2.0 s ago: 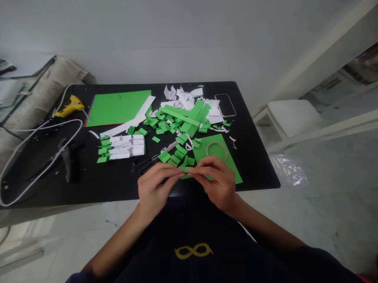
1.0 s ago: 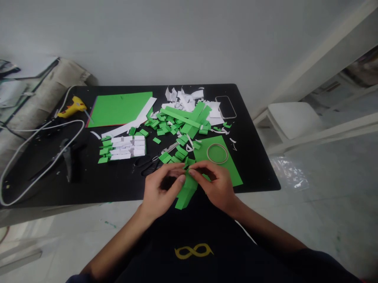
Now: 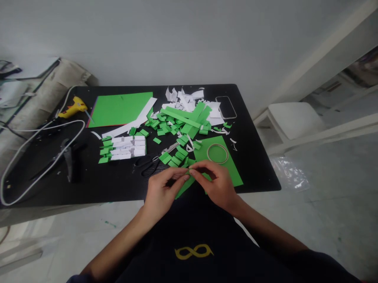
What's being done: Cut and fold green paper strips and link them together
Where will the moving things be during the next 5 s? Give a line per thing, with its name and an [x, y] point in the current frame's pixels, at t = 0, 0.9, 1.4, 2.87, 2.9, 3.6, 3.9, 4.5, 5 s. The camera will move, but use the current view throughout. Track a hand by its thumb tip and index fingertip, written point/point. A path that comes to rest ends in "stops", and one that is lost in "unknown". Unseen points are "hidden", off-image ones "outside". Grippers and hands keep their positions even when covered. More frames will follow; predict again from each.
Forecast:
folded green paper strip: [184, 184] [184, 183] [181, 187] [187, 176] [187, 175] [185, 169] [184, 176] [186, 177] [185, 182]
left hand: [188, 176]/[189, 173] [185, 173]/[184, 175] [182, 171]/[182, 173] [182, 172]/[182, 173] [182, 172]/[182, 173] [183, 170]/[181, 173] [181, 169]/[177, 166] [183, 172]/[184, 171] [182, 170]/[181, 167]
right hand: [190, 171]/[189, 170] [190, 172]/[191, 174] [189, 172]/[191, 173] [196, 169]/[193, 163] [196, 168]/[193, 161] [189, 174]/[194, 167] [186, 179]/[187, 171] [189, 172]/[188, 171] [187, 180]/[185, 172]

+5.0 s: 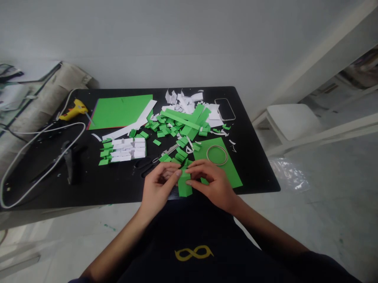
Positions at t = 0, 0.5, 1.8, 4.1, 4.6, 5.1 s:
folded green paper strip: [185, 183] [189, 183] [194, 176] [194, 176] [195, 176] [192, 173]
left hand: [182, 171]/[181, 168] [182, 171]/[181, 169] [183, 174]/[184, 176] unknown
right hand: [187, 181]/[185, 174] [186, 179]/[187, 165] [189, 176]/[190, 171] [191, 176]/[192, 172] [191, 174]/[190, 170] [192, 174]/[193, 167]

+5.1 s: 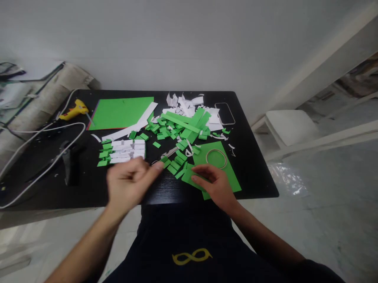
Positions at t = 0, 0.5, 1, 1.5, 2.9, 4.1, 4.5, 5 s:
folded green paper strip: [191, 177] [190, 183] [188, 181] [185, 188] [187, 186] [195, 176] [195, 176] [193, 178]
left hand: [157, 164]/[153, 167] [195, 194]/[191, 176] [190, 189]/[185, 172] [188, 197]/[187, 179] [172, 168]/[170, 153] [179, 170]/[178, 174] stops
right hand: [191, 178]/[193, 171] [190, 181]/[191, 178] [188, 190]/[188, 176] [191, 210]/[186, 187] [188, 191]/[186, 190] [195, 167]/[192, 175] [197, 167]/[192, 176] [192, 178]/[191, 177]

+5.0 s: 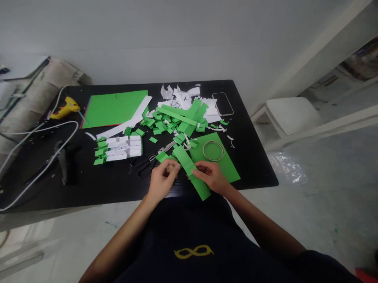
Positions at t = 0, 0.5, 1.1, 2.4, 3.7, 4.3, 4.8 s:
folded green paper strip: [191, 172] [196, 180] [191, 175] [186, 182] [186, 181] [182, 181] [183, 172]
left hand: [180, 165]/[179, 169] [182, 168]/[182, 169] [183, 168]/[179, 177] [182, 171]/[180, 170] [181, 171]/[179, 169] [184, 171]/[181, 169] [184, 178]/[184, 169]
right hand: [190, 172]/[190, 171] [190, 171]/[189, 173] [189, 172]/[190, 177] [188, 175]/[188, 168] [193, 176]/[189, 166] [189, 174]/[188, 169] [192, 169]/[192, 162]

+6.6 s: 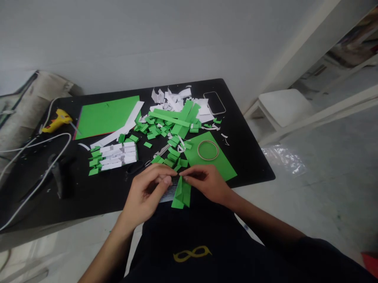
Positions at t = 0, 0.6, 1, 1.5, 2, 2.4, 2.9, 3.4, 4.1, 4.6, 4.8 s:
folded green paper strip: [182, 192] [182, 202] [183, 199] [187, 202] [190, 201] [189, 200] [188, 200] [188, 198] [190, 197] [185, 183] [185, 183]
left hand: [169, 178]/[177, 178] [172, 189]/[181, 192] [174, 191]/[182, 189] [174, 188]/[185, 185] [176, 192]/[182, 185] [175, 187]/[179, 184] [179, 180]/[180, 184] [180, 180]/[179, 182] [181, 186]/[180, 192] [172, 178]/[173, 182] [173, 179]/[173, 181]
right hand: [182, 178]/[178, 177] [182, 186]/[180, 182] [183, 185]/[183, 179] [182, 186]/[184, 178] [181, 187]/[184, 178] [181, 185]/[184, 178] [181, 185]/[184, 179] [182, 182]/[183, 178] [180, 181]/[181, 173] [186, 204]/[185, 188] [188, 200]/[187, 187]

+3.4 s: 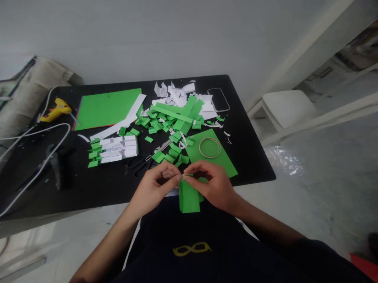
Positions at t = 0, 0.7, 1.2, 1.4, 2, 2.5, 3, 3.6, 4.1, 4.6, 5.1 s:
folded green paper strip: [189, 194] [191, 194] [185, 179] [185, 179] [184, 176] [185, 176] [186, 176] [186, 177] [184, 172] [185, 173] [187, 174]
left hand: [182, 176]/[180, 178] [181, 181]/[181, 188] [173, 174]/[173, 178] [173, 175]/[174, 176] [172, 173]/[173, 171] [173, 172]/[173, 167] [173, 172]/[176, 172] [174, 172]/[178, 171] [174, 173]/[173, 168] [177, 171]/[177, 167] [181, 173]/[179, 170]
right hand: [183, 178]/[184, 174] [182, 177]/[183, 169] [186, 200]/[186, 185] [188, 196]/[188, 183] [190, 189]/[192, 184] [192, 188]/[188, 177] [192, 188]/[188, 180] [189, 191]/[189, 180] [193, 172]/[192, 175] [194, 172]/[190, 175] [197, 169]/[193, 172]

